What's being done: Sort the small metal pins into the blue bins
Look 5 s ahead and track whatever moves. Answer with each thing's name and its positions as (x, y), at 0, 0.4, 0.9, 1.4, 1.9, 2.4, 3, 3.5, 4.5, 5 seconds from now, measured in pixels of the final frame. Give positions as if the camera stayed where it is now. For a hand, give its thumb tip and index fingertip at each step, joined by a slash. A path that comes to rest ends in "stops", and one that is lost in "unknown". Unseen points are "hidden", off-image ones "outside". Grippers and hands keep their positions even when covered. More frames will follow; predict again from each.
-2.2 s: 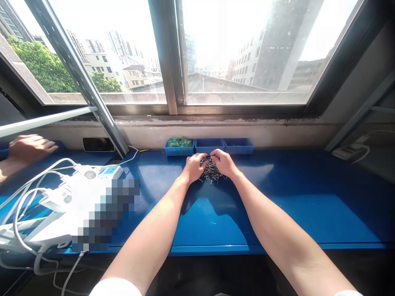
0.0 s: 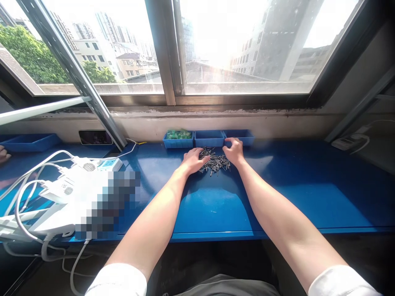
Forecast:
small metal pin: hidden hidden hidden hidden (207, 150) (207, 149) (211, 148) (221, 136) hidden hidden
left hand: (209, 157)/(204, 149) (215, 169)/(211, 152) (215, 166)/(210, 152) (207, 154)/(209, 150) (204, 151)/(207, 153) (203, 150)/(206, 152) (205, 150)/(207, 152) (201, 149)/(202, 146) (216, 174)/(212, 153) (215, 168)/(211, 152)
right hand: (225, 148)/(225, 140) (210, 157)/(208, 155) (212, 155)/(209, 156) (211, 151)/(207, 150) (210, 150)/(210, 154) (209, 150)/(209, 149) (215, 147)/(213, 148) (225, 143)/(223, 137) (211, 155)/(210, 153) (210, 153)/(209, 154)

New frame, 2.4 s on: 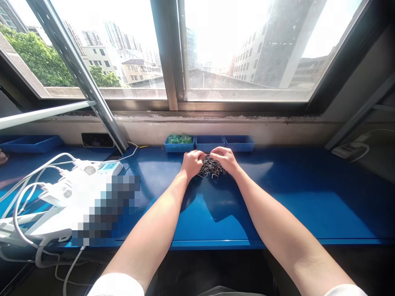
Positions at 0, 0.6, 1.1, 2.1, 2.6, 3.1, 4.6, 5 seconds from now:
small metal pin: (209, 155) (212, 153) (222, 141) hidden hidden hidden hidden hidden
left hand: (204, 155)/(207, 157) (206, 155)/(208, 158) (202, 154)/(203, 151) (217, 179)/(213, 158) (216, 173)/(212, 157) (206, 157)/(209, 153) (203, 155)/(207, 157) (198, 154)/(199, 148)
right hand: (210, 155)/(210, 154) (216, 153)/(214, 153) (226, 149)/(224, 143) (212, 160)/(211, 158) (211, 158)/(210, 159) (210, 156)/(210, 152) (214, 155)/(210, 156) (218, 153)/(215, 152)

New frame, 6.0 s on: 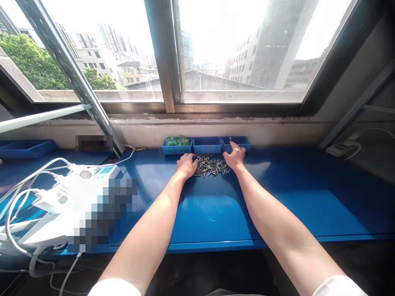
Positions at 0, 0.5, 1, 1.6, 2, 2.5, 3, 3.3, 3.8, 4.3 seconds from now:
small metal pin: hidden hidden hidden hidden hidden hidden hidden (205, 155) (207, 154) (213, 145)
left hand: (197, 159)/(196, 157) (198, 159)/(197, 157) (197, 160)/(200, 157) (200, 159)/(200, 156) (202, 160)/(202, 158) (201, 157)/(201, 155) (209, 161)/(210, 156) (204, 158)/(208, 158) (200, 156)/(203, 159) (197, 152)/(197, 150)
right hand: (226, 153)/(230, 142) (228, 154)/(231, 145) (220, 156)/(219, 158) (214, 156)/(216, 160) (214, 157)/(216, 161) (216, 150)/(215, 151) (207, 154)/(208, 148) (206, 155)/(207, 157) (208, 153)/(209, 155) (217, 152)/(216, 147)

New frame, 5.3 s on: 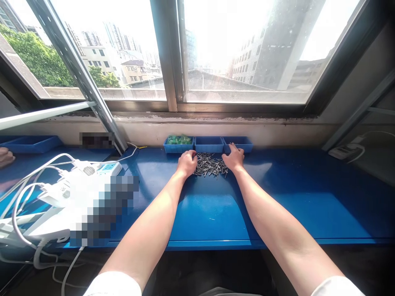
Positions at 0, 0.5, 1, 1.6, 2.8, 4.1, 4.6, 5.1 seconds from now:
small metal pin: hidden hidden hidden hidden hidden (207, 155) (207, 155) (226, 140)
left hand: (196, 157)/(196, 153) (204, 161)/(198, 154) (205, 163)/(203, 158) (201, 161)/(202, 160) (196, 158)/(199, 156) (201, 155)/(204, 156) (199, 154)/(201, 158) (187, 148)/(183, 145)
right hand: (225, 155)/(228, 145) (216, 157)/(216, 154) (211, 160)/(211, 161) (208, 161)/(207, 160) (209, 161)/(204, 156) (211, 156)/(209, 154) (209, 157)/(208, 156) (226, 152)/(226, 143)

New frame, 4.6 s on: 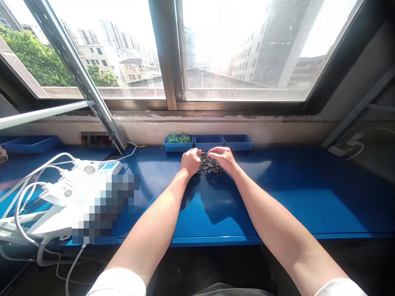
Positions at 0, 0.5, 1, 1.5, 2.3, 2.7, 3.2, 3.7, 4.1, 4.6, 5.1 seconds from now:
small metal pin: (207, 153) (226, 137) hidden hidden hidden hidden hidden hidden hidden hidden hidden
small metal pin: hidden hidden hidden hidden hidden (208, 153) (207, 153) (208, 154) (214, 148) (228, 138) hidden
left hand: (199, 152)/(201, 156) (187, 147)/(183, 144) (197, 153)/(192, 149) (209, 166)/(202, 155) (209, 164)/(203, 156) (208, 157)/(207, 152) (202, 155)/(207, 155) (201, 157)/(207, 157) (206, 154)/(204, 150) (201, 155)/(202, 153) (203, 157)/(202, 154)
right hand: (208, 155)/(208, 154) (226, 150)/(226, 141) (225, 152)/(228, 142) (210, 161)/(212, 159) (212, 158)/(212, 156) (210, 154)/(209, 153) (208, 154)/(208, 154) (210, 155)/(209, 154) (217, 149)/(214, 147) (222, 151)/(227, 141) (221, 153)/(226, 142)

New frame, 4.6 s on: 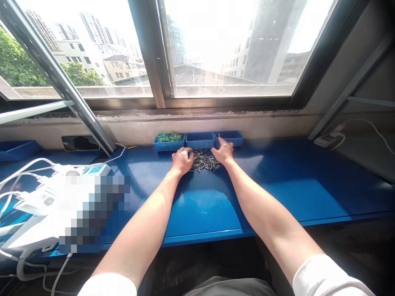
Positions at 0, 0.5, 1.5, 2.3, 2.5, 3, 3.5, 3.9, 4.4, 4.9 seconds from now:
small metal pin: hidden hidden hidden (199, 152) (201, 149) (197, 152) (198, 151) (206, 141) hidden hidden
left hand: (193, 153)/(193, 151) (195, 155)/(194, 152) (198, 159)/(196, 155) (195, 154)/(197, 155) (191, 152)/(195, 154) (191, 153)/(196, 156) (190, 153)/(195, 156) (191, 150)/(192, 147) (186, 152)/(190, 151) (186, 153)/(184, 153)
right hand: (214, 148)/(218, 138) (213, 150)/(217, 139) (204, 156)/(203, 157) (201, 151)/(201, 151) (206, 148)/(201, 148) (199, 152)/(198, 153) (200, 153)/(199, 151) (209, 148)/(208, 142) (218, 148)/(219, 138) (205, 156)/(206, 158)

